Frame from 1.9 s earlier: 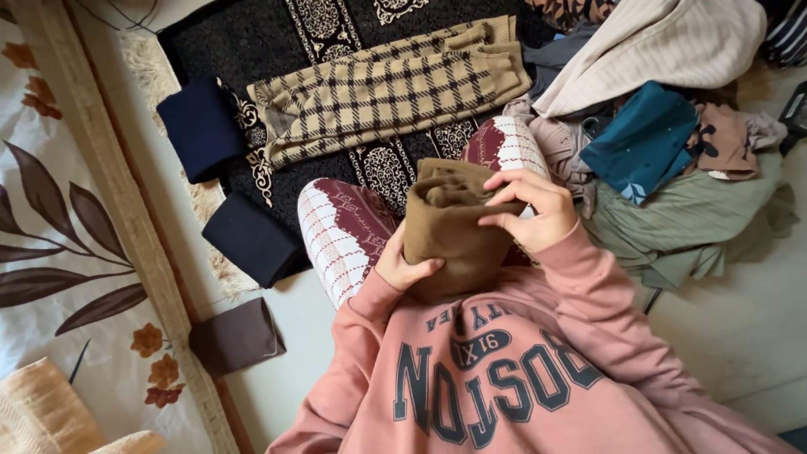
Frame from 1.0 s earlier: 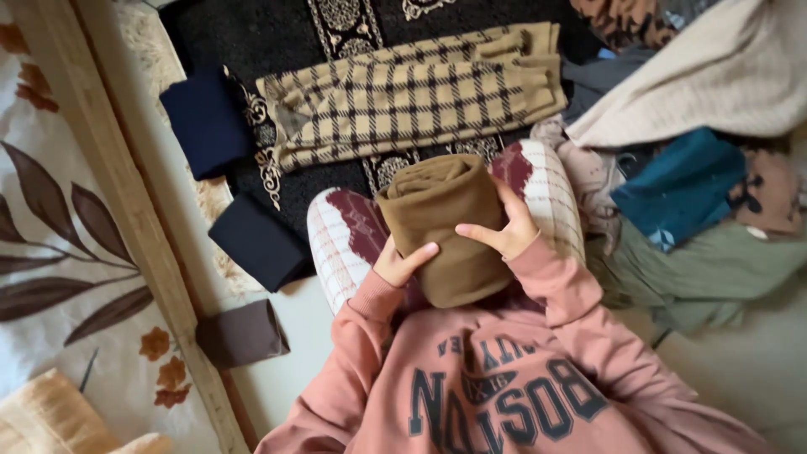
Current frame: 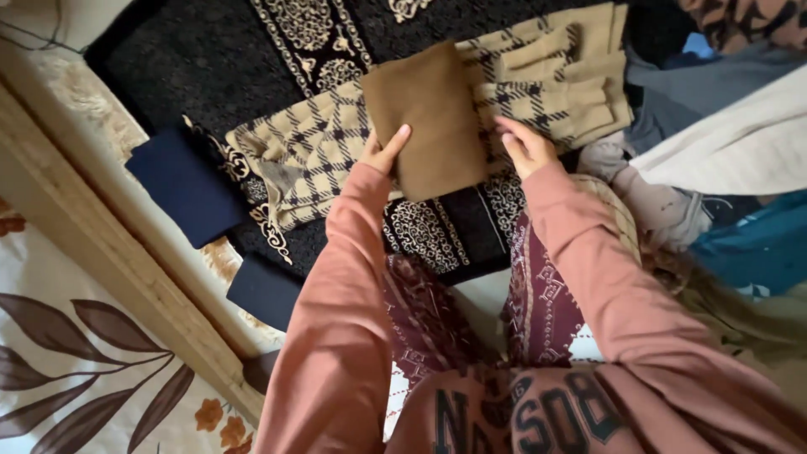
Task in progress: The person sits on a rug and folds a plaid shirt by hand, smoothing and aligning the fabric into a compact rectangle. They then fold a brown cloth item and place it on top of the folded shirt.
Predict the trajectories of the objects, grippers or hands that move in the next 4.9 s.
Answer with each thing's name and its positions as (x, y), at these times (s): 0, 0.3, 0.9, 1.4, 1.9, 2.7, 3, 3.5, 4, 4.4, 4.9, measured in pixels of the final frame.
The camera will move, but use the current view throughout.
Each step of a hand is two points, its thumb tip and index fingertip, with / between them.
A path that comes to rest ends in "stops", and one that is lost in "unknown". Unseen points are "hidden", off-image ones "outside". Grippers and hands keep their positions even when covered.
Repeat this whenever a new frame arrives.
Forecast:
folded olive-brown cloth: (425, 121) (423, 131) (434, 119) (435, 122) (420, 161) (160, 236) stops
beige and black plaid shirt: (485, 95) (485, 95) (485, 95) (485, 95) (485, 95) (485, 95) (428, 146) stops
left hand: (407, 132)/(396, 120) (406, 140)/(399, 127) (421, 136)/(405, 116) (424, 141)/(409, 120) (398, 173)/(386, 150) (145, 254)/(129, 263) (234, 220)/(218, 215) (366, 169)/(323, 134) (355, 157)/(341, 141) (347, 152)/(340, 129) (385, 152)/(362, 121)
right hand: (505, 137)/(500, 119) (503, 132)/(495, 115) (421, 122)/(423, 79) (425, 119)/(427, 75) (412, 163)/(425, 115) (180, 243)/(174, 214) (279, 215)/(269, 208) (425, 144)/(434, 91) (435, 133)/(449, 103) (433, 125)/(435, 91) (429, 137)/(432, 103)

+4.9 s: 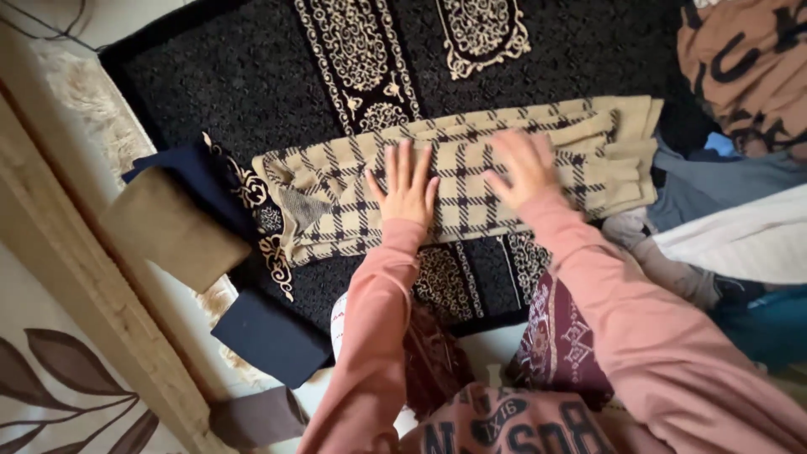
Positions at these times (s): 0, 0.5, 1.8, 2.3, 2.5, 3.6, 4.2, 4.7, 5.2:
beige and black plaid shirt: (460, 178) (456, 176) (465, 190) (463, 189) (464, 189) (478, 173) (485, 177) (491, 175) (501, 175)
left hand: (436, 182)/(418, 147) (396, 207)/(366, 189) (404, 235)/(354, 210) (333, 252)/(328, 264) (326, 247)/(330, 246) (378, 208)/(351, 170) (372, 201)/(373, 180) (360, 205)/(365, 189) (456, 214)/(445, 186)
right hand: (487, 173)/(495, 139) (549, 198)/(556, 184) (544, 213)/(562, 175) (435, 247)/(449, 208) (348, 286)/(334, 236) (406, 247)/(414, 232) (373, 229)/(372, 193) (382, 225)/(407, 173) (523, 195)/(497, 174)

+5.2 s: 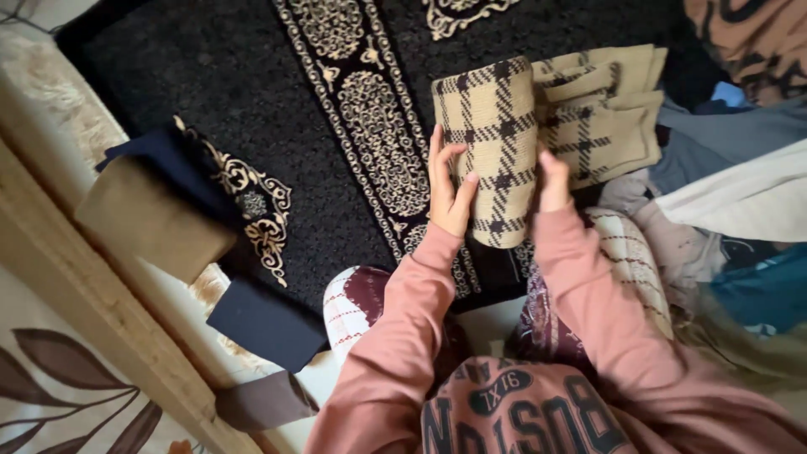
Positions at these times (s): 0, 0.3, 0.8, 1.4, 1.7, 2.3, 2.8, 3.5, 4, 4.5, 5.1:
beige and black plaid shirt: (517, 136) (550, 130) (562, 122) (558, 132) (503, 139) (474, 145) (468, 146) (510, 145) (492, 145) (507, 140) (499, 140)
left hand: (476, 174)/(463, 145) (550, 178)/(529, 127) (523, 175)/(470, 143) (509, 166)/(459, 138) (400, 182)/(390, 148) (358, 191)/(339, 152) (394, 188)/(373, 151) (458, 178)/(445, 147) (483, 216)/(492, 203) (456, 232)/(444, 209) (401, 170)/(431, 158)
right hand: (549, 150)/(517, 131) (565, 152)/(578, 123) (535, 157)/(540, 120) (548, 158)/(605, 114) (445, 222)/(441, 185) (387, 189)/(412, 152) (416, 205)/(423, 139) (459, 151)/(454, 120) (491, 121)/(490, 102) (458, 162)/(452, 129) (484, 154)/(474, 124)

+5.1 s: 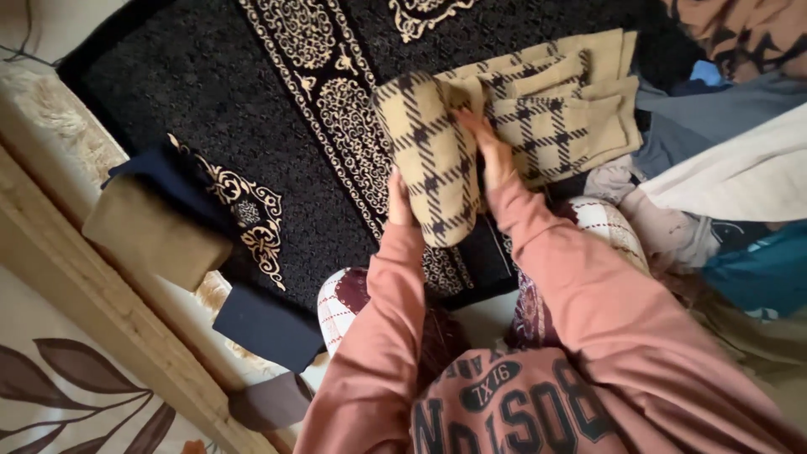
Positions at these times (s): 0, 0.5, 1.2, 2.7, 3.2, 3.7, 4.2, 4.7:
beige and black plaid shirt: (485, 129) (486, 132) (547, 138) (563, 130) (407, 145) (400, 142) (388, 118) (388, 118)
left hand: (392, 165)/(422, 153) (374, 172)/(402, 161) (497, 168)/(486, 129) (481, 142)/(519, 134) (356, 173)/(370, 158) (391, 188)/(368, 161) (375, 337)/(351, 312) (493, 369)/(476, 329)
right hand: (471, 142)/(459, 113) (489, 189)/(477, 175) (601, 145)/(527, 141) (576, 142)/(597, 94) (400, 168)/(402, 122) (409, 161)/(412, 120) (522, 302)/(517, 272) (723, 409)/(729, 370)

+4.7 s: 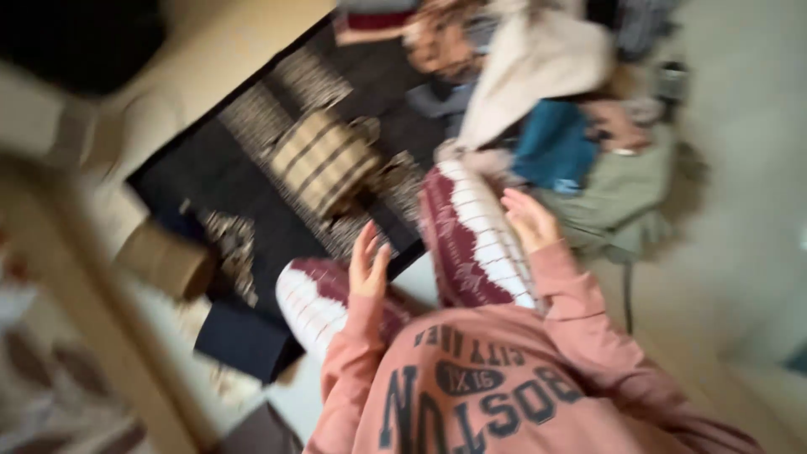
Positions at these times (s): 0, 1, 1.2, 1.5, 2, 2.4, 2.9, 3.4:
left hand: (386, 250)/(371, 227) (492, 232)/(484, 205) (477, 241)/(465, 212) (417, 265)/(398, 238) (345, 240)/(327, 216) (308, 155)/(285, 125) outside outside
right hand: (511, 216)/(507, 194) (660, 245)/(664, 220) (633, 243)/(636, 218) (566, 244)/(563, 217) (461, 223)/(454, 185) (421, 164)/(426, 114) outside outside

